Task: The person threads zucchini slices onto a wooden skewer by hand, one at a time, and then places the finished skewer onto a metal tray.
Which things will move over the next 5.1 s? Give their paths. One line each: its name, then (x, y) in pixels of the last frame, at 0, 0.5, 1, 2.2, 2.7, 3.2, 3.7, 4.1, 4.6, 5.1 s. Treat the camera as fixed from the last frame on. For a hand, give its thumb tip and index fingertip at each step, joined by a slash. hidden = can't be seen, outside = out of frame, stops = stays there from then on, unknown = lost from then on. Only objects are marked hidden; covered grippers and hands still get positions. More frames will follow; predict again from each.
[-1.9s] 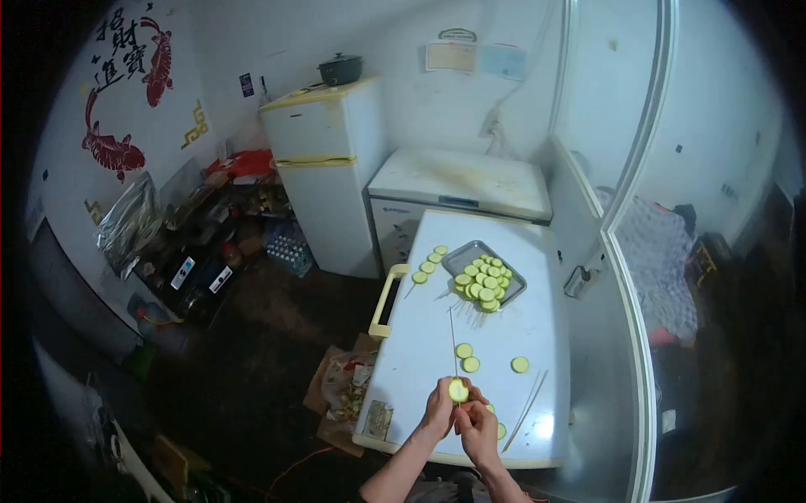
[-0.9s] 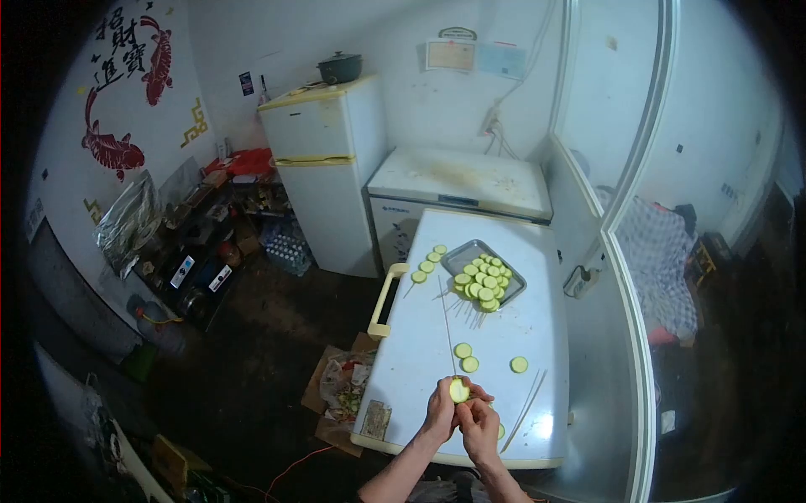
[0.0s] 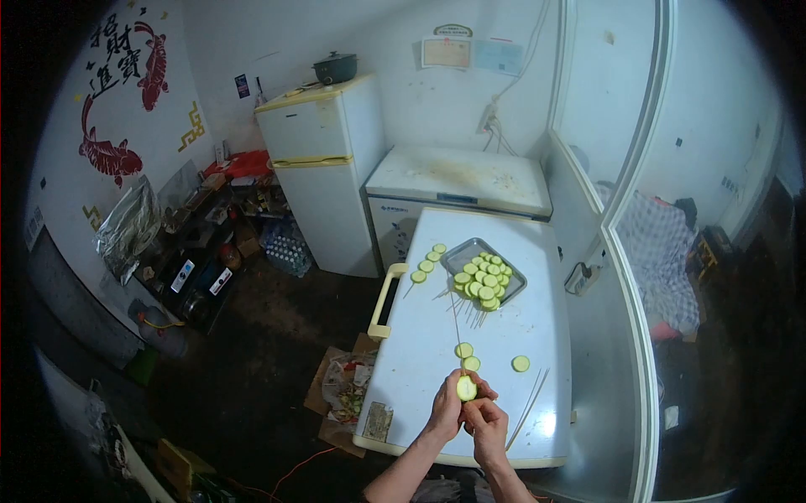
wooden skewer: (460, 352) (497, 383) (494, 406) (524, 456) (542, 463) (525, 442) (480, 462) (474, 465) stops
zucchini slice: (466, 389) (483, 426) (477, 449) (497, 494) (523, 500) (513, 490) outside outside stops
zucchini slice: (471, 363) (471, 363) (471, 363) (471, 363) (479, 360) (492, 368) (477, 377) (474, 380) stops
left hand: (457, 373)/(476, 383) (480, 406)/(495, 419) (479, 432)/(478, 439) (379, 366)/(376, 361) (485, 364)/(467, 351) (484, 360)/(500, 362) (469, 365)/(486, 369) (467, 368)/(483, 373) (470, 371)/(483, 375) (474, 373)/(487, 379)
right hand: (470, 403)/(465, 411) (521, 365)/(511, 368) (504, 372)/(501, 376) (545, 417)/(545, 420) (557, 425)/(556, 430) (532, 396)/(532, 401) (480, 409)/(480, 416) (476, 411)/(476, 418) stops

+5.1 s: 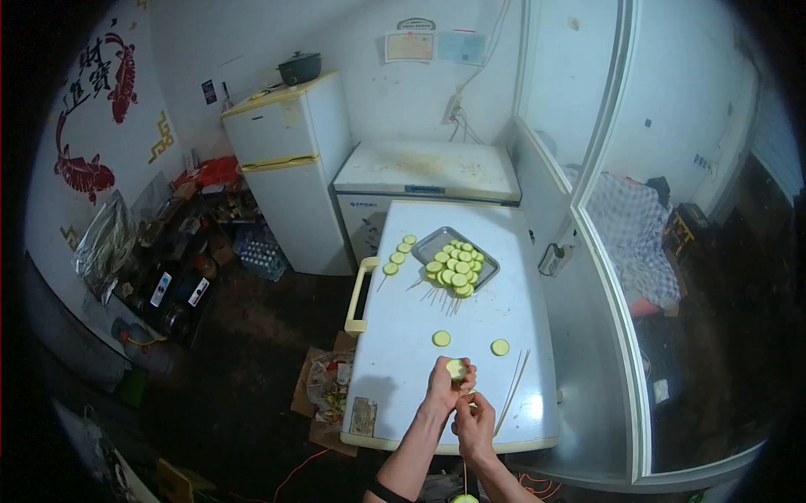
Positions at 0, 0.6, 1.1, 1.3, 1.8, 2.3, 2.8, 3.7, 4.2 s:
wooden skewer: (463, 453) (466, 451) (467, 448) (467, 447) (464, 441) (464, 432) (463, 423) (473, 421) (477, 425)
zucchini slice: (465, 499) (465, 499) (465, 498) (465, 496) (467, 492) (463, 486) stops
zucchini slice: (456, 370) (462, 370) (467, 372) (469, 371) (460, 371) (466, 377) (468, 386) (470, 451) (470, 459)
left hand: (452, 359)/(465, 363) (456, 357)/(472, 363) (461, 358)/(479, 365) (462, 359)/(480, 366) (454, 359)/(472, 365) (457, 365)/(475, 371) (458, 374)/(479, 384) (465, 438)/(486, 450) (454, 444)/(484, 460)
right hand: (459, 400)/(457, 406) (463, 396)/(461, 401) (466, 392)/(465, 399) (467, 391)/(464, 397) (462, 399)/(463, 405) (463, 399)/(465, 404) (479, 404)/(479, 412) (479, 358)/(479, 368) (490, 364)/(489, 376)

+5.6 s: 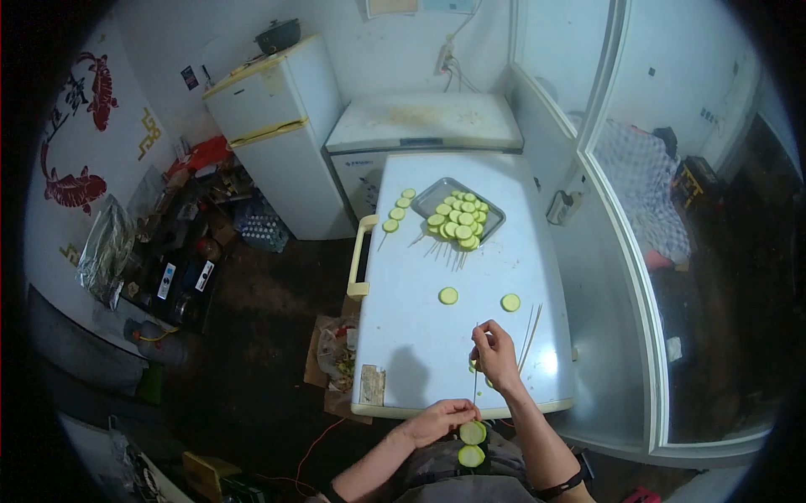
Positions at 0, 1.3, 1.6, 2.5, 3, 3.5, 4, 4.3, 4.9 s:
wooden skewer: (475, 399) (463, 401) (459, 401) (531, 406) (530, 415) (528, 413) (532, 414) (532, 403) (503, 422)
zucchini slice: (471, 456) (465, 460) (462, 460) (503, 450) (510, 463) (517, 462) (520, 463) (517, 450) (500, 472)
zucchini slice: (472, 433) (464, 436) (461, 435) (519, 426) (520, 439) (524, 439) (528, 440) (526, 427) (502, 447)
zucchini slice: (448, 296) (448, 296) (448, 296) (448, 296) (448, 296) (448, 296) (452, 295) (476, 313) (456, 362)
left hand: (473, 411)/(478, 415) (463, 423)/(462, 424) (454, 422)/(456, 422) (408, 336)/(408, 334) (459, 345)/(458, 343) (441, 316)/(437, 308) (456, 303)/(446, 282) (481, 315)/(473, 311) (446, 347)/(465, 351)
right hand: (477, 329)/(477, 340) (460, 335)/(460, 347) (452, 337)/(451, 350) (549, 356)/(549, 360) (541, 366)/(540, 371) (537, 364)/(537, 370) (541, 368)/(540, 373) (541, 352)/(542, 357) (505, 366)/(506, 372)

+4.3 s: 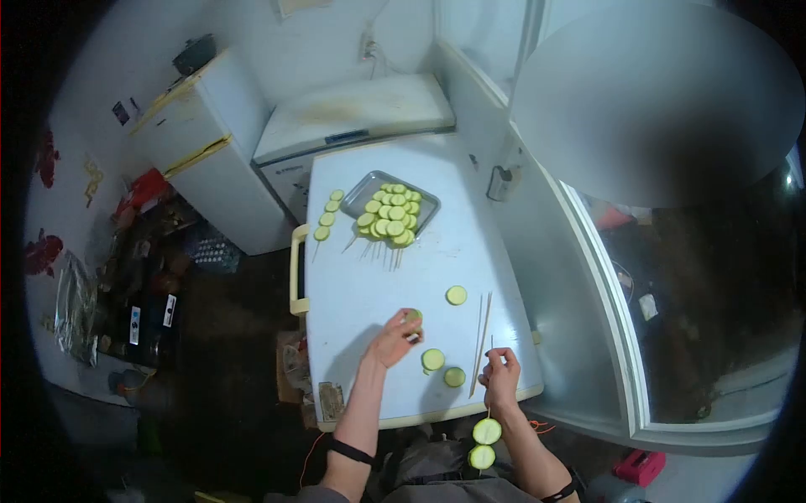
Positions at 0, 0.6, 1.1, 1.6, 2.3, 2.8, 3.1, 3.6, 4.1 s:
wooden skewer: (489, 406) (459, 431) (440, 433) (440, 432) stops
zucchini slice: (481, 456) (465, 482) (457, 483) stops
zucchini slice: (486, 431) (462, 457) (449, 458) stops
zucchini slice: (413, 319) (403, 371) (417, 351) (419, 344) (422, 345) (425, 347) (428, 347) (431, 353) (431, 357)
left hand: (418, 322)/(411, 317) (390, 358)/(410, 359) (404, 339)/(431, 338) (409, 335)/(430, 335) (415, 335)/(430, 337) (419, 337)/(435, 339) (419, 338)/(437, 341) (422, 342)/(442, 346) (425, 344)/(443, 350)
right hand: (491, 351)/(491, 357) (450, 374)/(453, 380) (425, 379)/(425, 385) (423, 376)/(424, 382) (428, 375)/(427, 381) (428, 372)/(429, 378) (432, 371)/(430, 378) (435, 374)/(434, 380) (434, 380)/(435, 386)

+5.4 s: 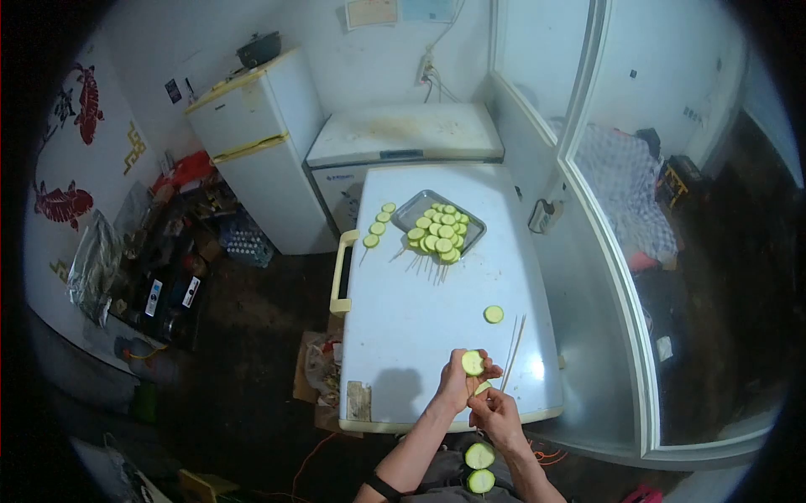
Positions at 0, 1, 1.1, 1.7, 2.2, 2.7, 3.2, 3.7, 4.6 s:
wooden skewer: (479, 424) (485, 415) (484, 415) (511, 429) (542, 429) (525, 423) (483, 426) (469, 427) (472, 428)
zucchini slice: (480, 482) (473, 474) (472, 475) (495, 479) (528, 473) (516, 472) (483, 483) (472, 486) (476, 487)
zucchini slice: (480, 456) (478, 448) (478, 451) (504, 456) (536, 451) (522, 448) (485, 458) (472, 461) (475, 461)
zucchini slice: (472, 363) (484, 413) (482, 423) (511, 430) (542, 426) (525, 423) (483, 431) (469, 434) (472, 434)
zucchini slice: hidden (465, 371) (465, 371) (469, 369) (472, 368) (477, 358) (479, 340) (466, 343) (465, 344)
left hand: (468, 351)/(485, 358) (480, 396)/(500, 407) (480, 408)/(501, 421) (475, 363)/(475, 364) (471, 365)/(472, 345) (478, 356)/(480, 342) (461, 328)/(488, 325) (454, 333)/(477, 335) (456, 333)/(475, 337)
right hand: (471, 401)/(472, 407) (489, 345)/(492, 355) (489, 348)/(491, 356) (524, 369)/(520, 375) (553, 376)/(548, 380) (532, 372)/(527, 379) (483, 370)/(478, 381) (466, 375)/(463, 386) (469, 377)/(466, 389)

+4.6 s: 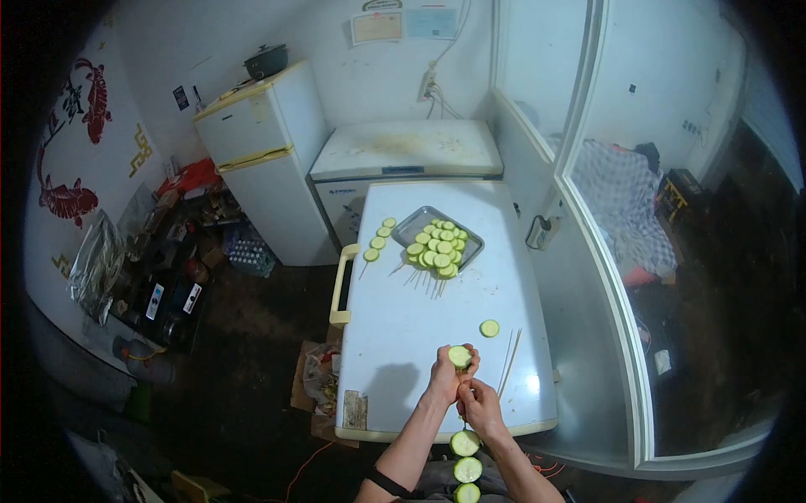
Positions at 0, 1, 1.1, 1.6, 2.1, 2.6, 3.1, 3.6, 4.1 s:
left hand: (451, 345)/(469, 349) (447, 348)/(465, 350) (447, 348)/(464, 351) (448, 347)/(465, 352) (451, 349)/(469, 355) (454, 355)/(474, 362) stops

